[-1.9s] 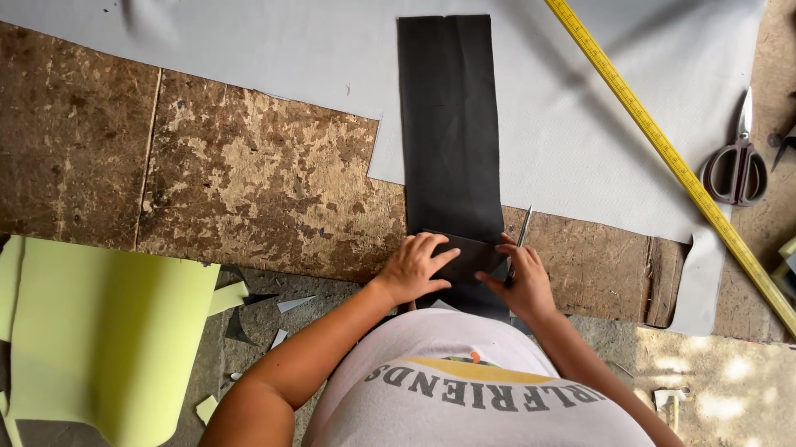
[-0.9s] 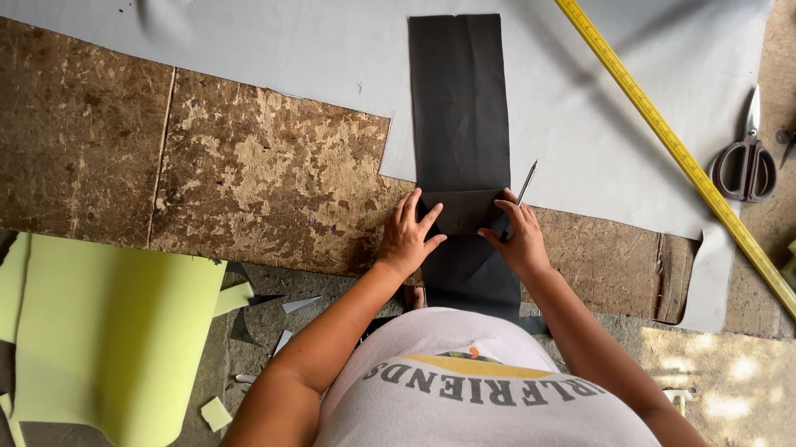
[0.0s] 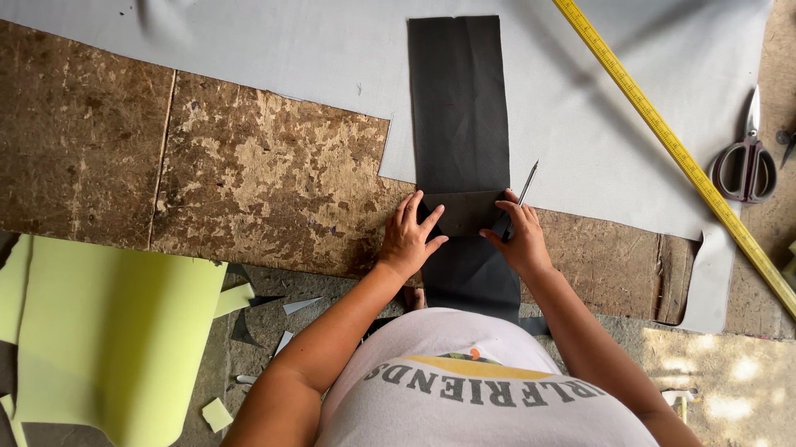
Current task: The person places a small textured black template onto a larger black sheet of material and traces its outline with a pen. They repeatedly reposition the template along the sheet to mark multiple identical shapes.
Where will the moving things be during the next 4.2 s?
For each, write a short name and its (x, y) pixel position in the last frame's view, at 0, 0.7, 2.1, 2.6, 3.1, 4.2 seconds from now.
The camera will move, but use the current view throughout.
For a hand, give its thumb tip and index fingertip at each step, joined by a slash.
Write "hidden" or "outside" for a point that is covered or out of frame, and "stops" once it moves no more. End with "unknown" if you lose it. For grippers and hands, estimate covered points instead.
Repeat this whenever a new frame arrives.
small textured black template: (463, 212) (466, 213) (473, 208) (473, 214) (471, 212) (473, 247)
black pen: (521, 196) (522, 198) (453, 241) (470, 259) (540, 230) (524, 243)
left hand: (448, 236)/(443, 206) (466, 229)/(469, 223) (458, 220)/(487, 201) (458, 221)/(489, 204) (459, 225)/(488, 204) (441, 286)/(456, 232)
right hand: (481, 233)/(497, 204) (480, 234)/(496, 205) (445, 244)/(438, 232) (464, 260)/(459, 262) (539, 228)/(527, 225) (493, 271)/(507, 253)

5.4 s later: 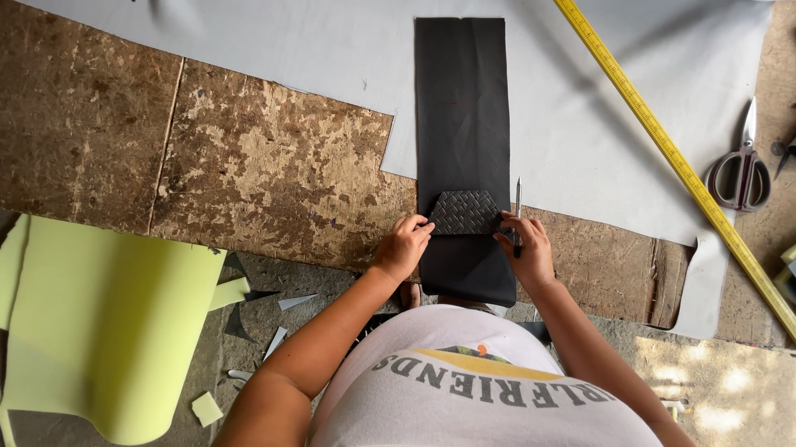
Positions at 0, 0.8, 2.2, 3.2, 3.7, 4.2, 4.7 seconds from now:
black pen: (517, 219) (519, 218) (520, 218) (520, 216) (519, 198) (544, 223) (444, 200)
left hand: (429, 235)/(435, 226) (430, 233)/(436, 226) (432, 231)/(433, 227) (454, 228)/(457, 225) (471, 237)/(484, 219) (471, 234)/(485, 219) (467, 228)/(472, 227)
right hand: (493, 234)/(502, 224) (495, 234)/(503, 225) (495, 233)/(505, 226) (496, 233)/(505, 224) (523, 184)/(504, 190) (547, 208)/(531, 218) (425, 199)/(433, 212)

